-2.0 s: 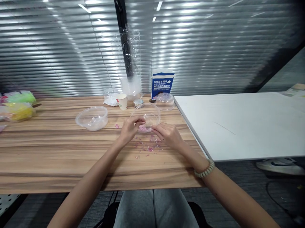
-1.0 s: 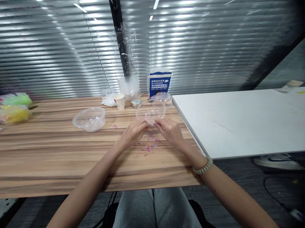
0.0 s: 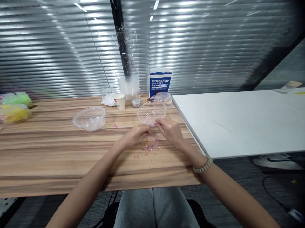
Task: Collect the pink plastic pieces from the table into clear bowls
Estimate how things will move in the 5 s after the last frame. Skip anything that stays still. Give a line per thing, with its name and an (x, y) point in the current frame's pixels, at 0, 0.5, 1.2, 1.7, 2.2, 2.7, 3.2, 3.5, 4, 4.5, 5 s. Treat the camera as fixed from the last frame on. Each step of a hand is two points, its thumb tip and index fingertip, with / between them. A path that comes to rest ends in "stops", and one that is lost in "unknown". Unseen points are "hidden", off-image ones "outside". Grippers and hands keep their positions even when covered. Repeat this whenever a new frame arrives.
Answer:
clear plastic bowl: (152, 113) (146, 116) (152, 112) (151, 112) (152, 112) (151, 112) (152, 112) (150, 114) (148, 114) (151, 113) (154, 111)
left hand: (148, 134)/(151, 136) (145, 123)/(146, 123) (154, 140)/(157, 142) (155, 140)/(156, 142) (150, 134)/(154, 137) (148, 130)/(151, 134) (145, 115)/(149, 118) (145, 118)/(147, 120) (145, 119)/(149, 121) (150, 118)/(152, 117) (150, 119)/(151, 117)
right hand: (157, 124)/(156, 123) (153, 128)/(152, 128) (157, 123)/(156, 122) (157, 123)/(155, 123) (156, 123)/(155, 123) (156, 123)/(155, 122) (156, 123)/(155, 122) (155, 125)/(153, 124) (154, 126)/(152, 125) (156, 124)/(155, 124) (158, 122)/(156, 121)

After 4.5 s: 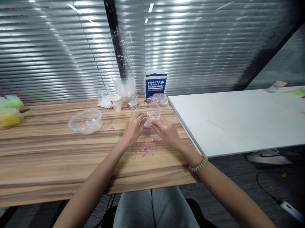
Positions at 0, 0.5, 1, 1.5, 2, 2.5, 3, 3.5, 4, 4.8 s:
clear plastic bowl: (148, 115) (150, 113) (149, 112) (154, 113) (153, 112) (153, 113) (151, 114) (145, 115) (155, 112) (152, 111)
left hand: (147, 119)/(149, 119) (147, 121)/(148, 119) (148, 119)/(151, 116) (151, 138)/(157, 142) (145, 138)/(154, 142) (147, 136)/(151, 140) (148, 122)/(151, 122) (145, 119)/(147, 118) (162, 132)/(160, 131) (164, 141)/(166, 145)
right hand: (153, 126)/(152, 125) (155, 124)/(153, 122) (154, 124)/(152, 124) (157, 122)/(155, 120) (156, 122)/(155, 121) (156, 123)/(154, 121) (155, 123)/(153, 122) (151, 127)/(149, 127) (158, 120)/(156, 119) (158, 121)/(156, 121)

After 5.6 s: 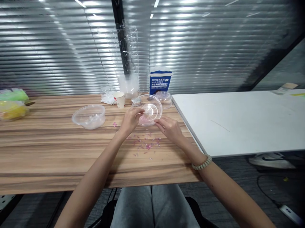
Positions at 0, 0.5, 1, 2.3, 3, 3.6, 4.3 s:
clear plastic bowl: (147, 110) (152, 108) (153, 108) (153, 108) (154, 108) (152, 109) (148, 111)
left hand: (142, 114)/(146, 113) (155, 131)/(155, 132) (147, 148)/(151, 148) (146, 141)/(151, 146) (154, 133)/(157, 135) (151, 122)/(152, 122) (148, 116)/(150, 111)

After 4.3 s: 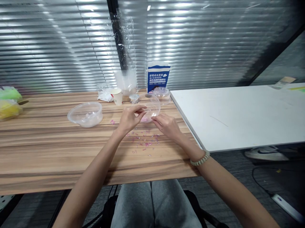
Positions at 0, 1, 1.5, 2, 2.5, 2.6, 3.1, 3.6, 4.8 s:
clear plastic bowl: (146, 108) (154, 104) (153, 104) (150, 106) (151, 104) (152, 105) (151, 105) (151, 105) (145, 108)
left hand: (146, 112)/(148, 107) (148, 144)/(147, 142) (141, 136)/(144, 139) (152, 118)/(153, 119) (157, 129)/(154, 131) (153, 141)/(152, 141) (147, 144)/(152, 146) (150, 142)/(154, 144) (143, 113)/(147, 114)
right hand: (153, 120)/(152, 121) (158, 116)/(157, 115) (158, 116)/(156, 115) (156, 118)/(154, 118) (157, 117)/(155, 117) (157, 116)/(156, 116) (156, 117)/(155, 117) (156, 117)/(155, 117) (154, 120)/(152, 122)

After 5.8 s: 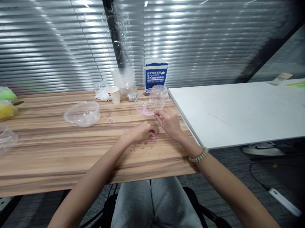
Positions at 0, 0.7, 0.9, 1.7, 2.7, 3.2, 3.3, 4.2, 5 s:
clear plastic bowl: (150, 103) (145, 106) (144, 107) (145, 106) (142, 108) (139, 109) (139, 108) (139, 109) (22, 153)
left hand: (153, 134)/(155, 138) (142, 110)/(145, 110) (139, 109)/(143, 109) (143, 130)/(144, 132) (137, 114)/(137, 115) (136, 115)/(137, 116) (134, 116)/(136, 117) (119, 125)/(120, 113) (12, 170)/(14, 168)
right hand: (156, 115)/(154, 115) (152, 118)/(151, 119) (152, 119)/(150, 119) (153, 118)/(151, 119) (151, 120)/(149, 121) (149, 123)/(146, 123) (149, 122)/(146, 122) (150, 122)/(147, 121) (146, 129)/(139, 125)

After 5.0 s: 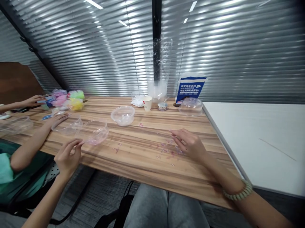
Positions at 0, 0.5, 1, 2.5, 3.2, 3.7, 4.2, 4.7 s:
clear plastic bowl: (94, 133) (88, 119) (85, 115) hidden hidden hidden hidden hidden
clear plastic bowl: (68, 125) (68, 125) hidden (143, 126) (166, 118) (166, 118) (166, 118) (168, 118)
small pink plastic piece: (141, 125) (141, 125) (141, 125) (141, 125) (141, 125) (141, 124) (142, 123) (154, 112)
left hand: (82, 143)/(83, 142) (90, 121)/(88, 120) unknown
right hand: (175, 138)/(168, 132) (175, 137)/(169, 133) (174, 135)/(172, 132) (176, 133)/(174, 130) (177, 131)/(179, 119) (175, 130)/(173, 122) (176, 129)/(172, 121) (175, 130)/(169, 127)

